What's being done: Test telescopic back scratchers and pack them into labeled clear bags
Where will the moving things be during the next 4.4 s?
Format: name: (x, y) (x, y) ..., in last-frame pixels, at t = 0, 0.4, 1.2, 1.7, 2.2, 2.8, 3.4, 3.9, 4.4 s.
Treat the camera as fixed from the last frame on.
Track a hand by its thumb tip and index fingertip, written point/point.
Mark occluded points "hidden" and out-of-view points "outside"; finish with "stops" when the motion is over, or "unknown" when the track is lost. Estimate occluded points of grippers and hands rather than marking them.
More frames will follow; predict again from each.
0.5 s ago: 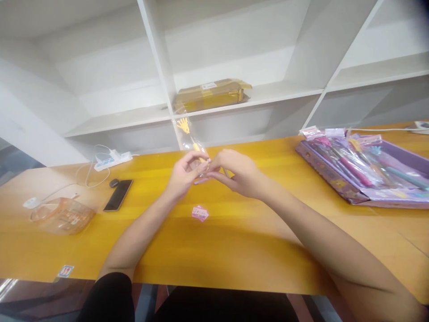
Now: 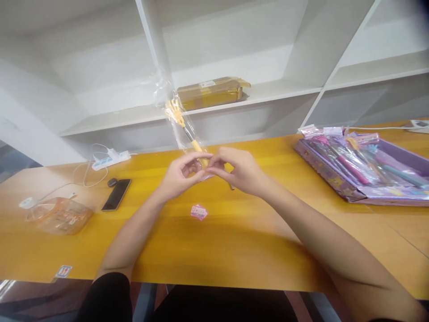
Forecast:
yellow back scratcher in clear bag: (189, 135) (191, 133) (196, 135) (197, 136) (201, 135) (188, 171) (197, 198) (193, 204) (194, 206)
left hand: (209, 174)/(213, 158) (206, 172)/(214, 160) (210, 180)/(219, 160) (210, 180)/(216, 162) (207, 180)/(217, 160) (188, 150)/(186, 137) (196, 162)/(193, 164) (194, 152)/(186, 174) (193, 151)/(187, 175)
right hand: (207, 169)/(212, 172) (201, 172)/(210, 172) (206, 172)/(222, 185) (211, 174)/(216, 196) (215, 176)/(212, 194) (201, 199)/(210, 207) (203, 236)/(211, 237) (211, 238)/(209, 234) (199, 214)/(198, 210)

